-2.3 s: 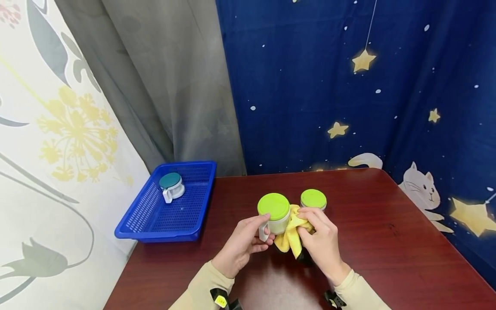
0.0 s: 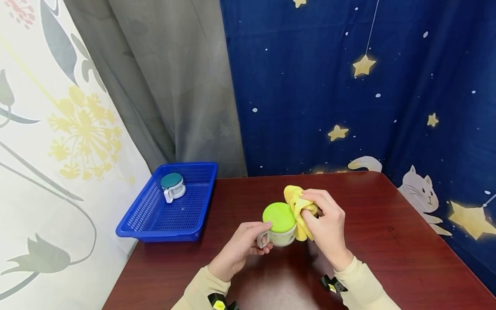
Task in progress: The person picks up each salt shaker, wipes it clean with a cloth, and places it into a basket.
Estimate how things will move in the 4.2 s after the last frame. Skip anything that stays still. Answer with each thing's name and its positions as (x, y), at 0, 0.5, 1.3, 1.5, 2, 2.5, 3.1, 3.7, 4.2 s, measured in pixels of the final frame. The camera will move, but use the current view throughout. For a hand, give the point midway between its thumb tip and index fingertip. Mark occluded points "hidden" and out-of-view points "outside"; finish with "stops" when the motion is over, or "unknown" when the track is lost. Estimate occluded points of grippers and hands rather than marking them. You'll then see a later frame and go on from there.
salt shaker with green lid: (280, 224) (281, 226) (278, 228) (278, 228) (279, 231) (280, 234) (279, 234) (282, 241) (282, 245)
yellow cloth: (300, 211) (301, 213) (300, 235) (300, 237) (300, 224) (301, 225) (301, 247) (303, 233) (302, 230)
left hand: (264, 234) (264, 236) (258, 235) (257, 234) (260, 235) (259, 236) (257, 234) (259, 240) (264, 244)
right hand: (298, 205) (298, 204) (296, 218) (296, 219) (296, 211) (296, 211) (292, 223) (294, 217) (293, 216)

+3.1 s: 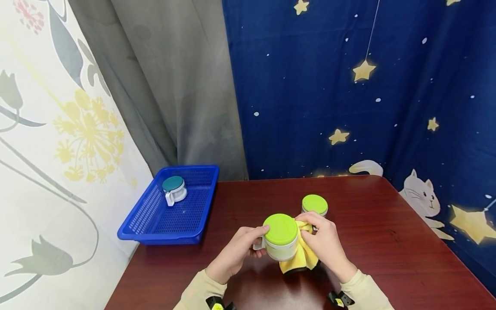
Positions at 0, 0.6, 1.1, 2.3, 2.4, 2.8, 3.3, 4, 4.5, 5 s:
salt shaker with green lid: (281, 237) (284, 245) (283, 248) (285, 259) (285, 259) (286, 262) (282, 260) (286, 263) (287, 264) (277, 238)
yellow cloth: (302, 251) (304, 236) (303, 233) (295, 232) (293, 230) (287, 230) (290, 234) (285, 236) (283, 234) (293, 224)
left hand: (259, 237) (260, 243) (265, 247) (266, 255) (266, 256) (268, 258) (266, 252) (270, 254) (271, 254) (258, 235)
right hand: (293, 227) (295, 220) (294, 220) (293, 227) (294, 225) (290, 226) (284, 233) (279, 237) (285, 231) (292, 221)

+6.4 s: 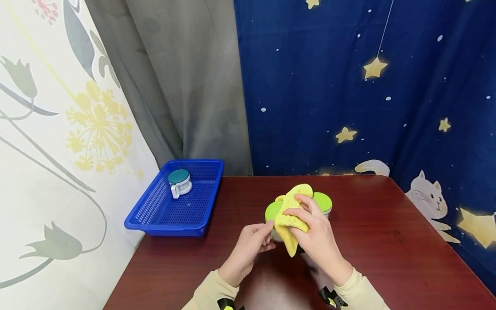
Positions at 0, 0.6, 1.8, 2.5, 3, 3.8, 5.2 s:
salt shaker with green lid: (273, 216) (274, 216) (279, 223) (273, 219) (274, 221) (279, 226) (281, 229)
right hand: (281, 221) (279, 225) (288, 213) (278, 231) (278, 231) (280, 221) (278, 214)

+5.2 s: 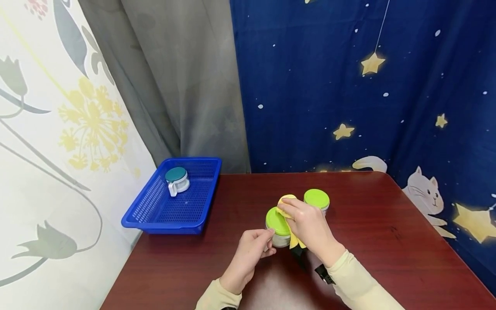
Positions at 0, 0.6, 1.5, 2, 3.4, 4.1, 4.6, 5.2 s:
salt shaker with green lid: (278, 226) (278, 236) (278, 234) (280, 228) (203, 180) (173, 191) (167, 198) (166, 200)
yellow cloth: (289, 214) (288, 207) (286, 206) (292, 220) (319, 210) (328, 208) (333, 210) (333, 213)
left hand: (267, 239) (267, 241) (267, 242) (265, 240) (188, 186) (161, 194) (153, 201) (145, 206)
right hand: (275, 212) (267, 225) (267, 219) (277, 206) (322, 191) (334, 188) (337, 193) (337, 196)

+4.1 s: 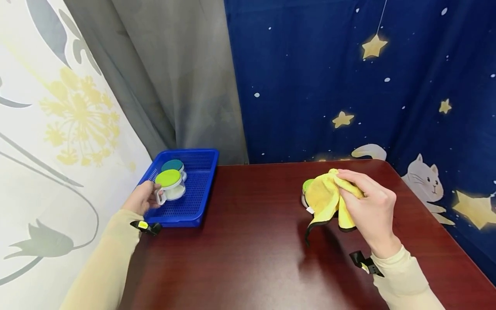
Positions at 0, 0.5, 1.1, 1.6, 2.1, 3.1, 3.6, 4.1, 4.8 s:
salt shaker with green lid: (170, 185) (163, 192) stops
salt shaker with green lid: (306, 191) (306, 191) (306, 191) (306, 191) (306, 191) (306, 191) (306, 191) (315, 195) (321, 201)
yellow cloth: (327, 200) (332, 202) (332, 204) (336, 205) (339, 206) (351, 211) (353, 215) (355, 220) (346, 223)
left hand: (157, 188) (150, 195) (142, 201) (146, 195) (169, 177) (281, 196) (308, 210) (316, 204) (312, 206)
right hand: (333, 180) (337, 184) (336, 188) (341, 188) (346, 188) (358, 193) (361, 198) (363, 202) (349, 206)

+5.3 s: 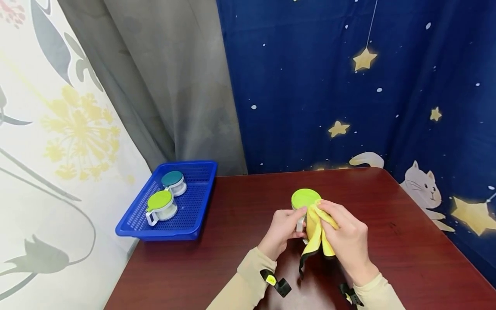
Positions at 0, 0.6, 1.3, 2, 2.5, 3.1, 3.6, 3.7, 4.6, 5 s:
salt shaker with green lid: (305, 204) (290, 198) (284, 205) (283, 208) (279, 211) (279, 211) (281, 215) stops
yellow cloth: (318, 230) (303, 236) (299, 240) (298, 232) (296, 241) (295, 242) (302, 232) (302, 231) (296, 242) (297, 242)
left hand: (303, 213) (288, 208) (283, 214) (281, 220) (277, 221) (274, 222) (274, 225) (274, 224) (268, 224) (267, 224)
right hand: (315, 212) (298, 220) (300, 218) (297, 210) (295, 218) (296, 222) (297, 208) (296, 207) (296, 218) (296, 217)

